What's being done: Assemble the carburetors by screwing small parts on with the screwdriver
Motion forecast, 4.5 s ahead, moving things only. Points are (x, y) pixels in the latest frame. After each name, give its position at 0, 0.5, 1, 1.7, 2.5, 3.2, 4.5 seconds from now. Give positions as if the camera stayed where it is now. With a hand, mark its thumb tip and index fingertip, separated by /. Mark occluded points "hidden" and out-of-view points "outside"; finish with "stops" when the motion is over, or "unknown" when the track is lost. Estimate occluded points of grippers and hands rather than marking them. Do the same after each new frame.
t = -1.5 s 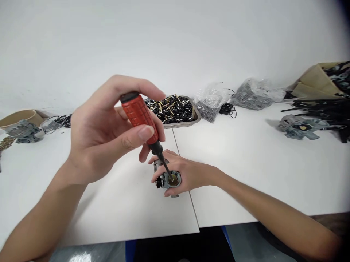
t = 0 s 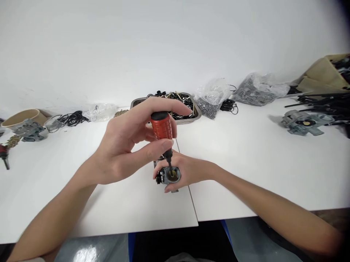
red-handled screwdriver: (165, 142) (178, 145) (174, 142) (179, 148) (170, 154) (177, 150) (178, 153)
left hand: (171, 145)/(189, 113) (175, 136)/(204, 112) (169, 136)/(196, 108) (187, 158)/(196, 131) (172, 156)/(179, 156) (165, 138)/(196, 133) (185, 161)/(219, 146)

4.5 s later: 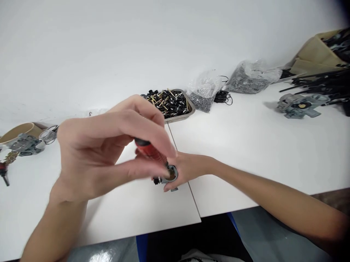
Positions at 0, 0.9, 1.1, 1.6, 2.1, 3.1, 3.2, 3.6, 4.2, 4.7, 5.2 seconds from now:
red-handled screwdriver: (155, 155) (158, 152) (151, 158) (159, 155) (154, 150) (158, 145) (158, 145) (160, 149) (156, 146) (166, 149) (141, 146)

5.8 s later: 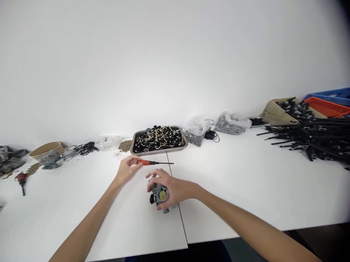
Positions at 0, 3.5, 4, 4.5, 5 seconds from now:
gray metal carburetor: (161, 196) (254, 153) stops
gray metal carburetor: (52, 160) (52, 160) (54, 158) (38, 172) (128, 180)
left hand: (143, 163)/(141, 161) (21, 148)/(29, 141) (62, 158)/(52, 152) (43, 166)/(30, 168) (124, 178)/(125, 170)
right hand: (159, 213)/(150, 194) (181, 164)/(176, 161) (178, 164)/(175, 162) (175, 169)/(174, 167) (160, 193)/(156, 177)

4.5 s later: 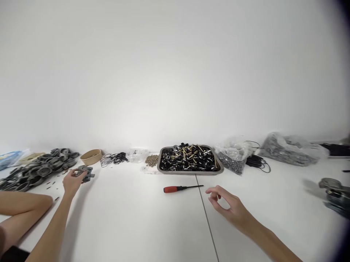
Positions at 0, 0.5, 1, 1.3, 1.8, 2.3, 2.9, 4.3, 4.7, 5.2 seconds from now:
gray metal carburetor: (84, 174) (156, 200) (200, 238) (192, 236) stops
brass shaft with black lever: hidden hidden hidden hidden hidden (189, 157) (180, 189) (170, 234) (183, 237) (181, 236)
left hand: (88, 170)/(79, 170) (153, 197)/(153, 188) (181, 241)/(199, 209) (175, 215)/(186, 202) (176, 206)/(183, 200) (178, 193)/(181, 194) (179, 187)/(177, 193) (172, 233)/(161, 247) (180, 237)/(181, 252) (180, 233)/(180, 241)
right hand: (209, 198)/(206, 195) (194, 227)/(187, 205) (207, 255)/(204, 237) (195, 258)/(192, 230) (191, 154)/(190, 156) (191, 156)/(189, 157) (187, 195)/(185, 195) (184, 204)/(178, 217) (184, 204)/(179, 217) (182, 207)/(178, 217)

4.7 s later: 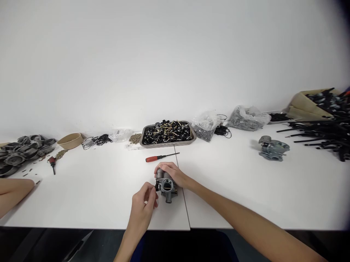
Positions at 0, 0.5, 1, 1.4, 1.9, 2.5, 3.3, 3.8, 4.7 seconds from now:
red-handled screwdriver: (161, 157) (161, 157) (161, 157) (161, 157) (161, 157) (160, 157) (130, 147) (110, 150) (110, 150)
left hand: (156, 187)/(156, 197) (156, 185)/(157, 191) (154, 188)/(157, 186) (153, 188)/(154, 187) (155, 191)/(156, 188) (150, 160)/(150, 155) (124, 140)/(124, 143) (102, 146)/(101, 151) (102, 147)/(101, 151)
right hand: (159, 165)/(156, 175) (159, 167)/(156, 175) (159, 167)/(156, 176) (158, 167)/(156, 176) (159, 167)/(156, 176) (158, 168)/(154, 175) (157, 169)/(154, 175) (156, 169)/(154, 176) (156, 130)/(155, 129)

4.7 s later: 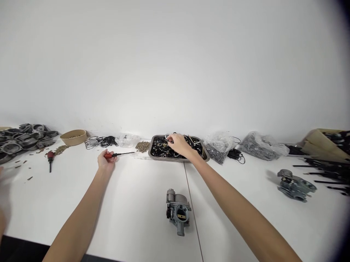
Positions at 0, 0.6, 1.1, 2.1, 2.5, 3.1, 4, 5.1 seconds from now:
red-handled screwdriver: (116, 154) (116, 155) (130, 156) (150, 166) (150, 167) (150, 167) (155, 167) (156, 166)
round brass valve plate: hidden hidden hidden (186, 189) (183, 212) (182, 215) stops
left hand: (109, 150)/(107, 154) (109, 151)/(105, 154) (123, 149)/(120, 153) (145, 156)/(142, 161) (145, 156)/(142, 161) (145, 156)/(142, 161) (148, 156)/(144, 161) (151, 153)/(148, 161)
right hand: (170, 141)/(167, 140) (160, 147)/(161, 143) (164, 141)/(161, 140) (189, 186)/(184, 186) (186, 206)/(181, 206) (184, 209)/(176, 204) (173, 183)/(171, 176) (177, 178)/(175, 180)

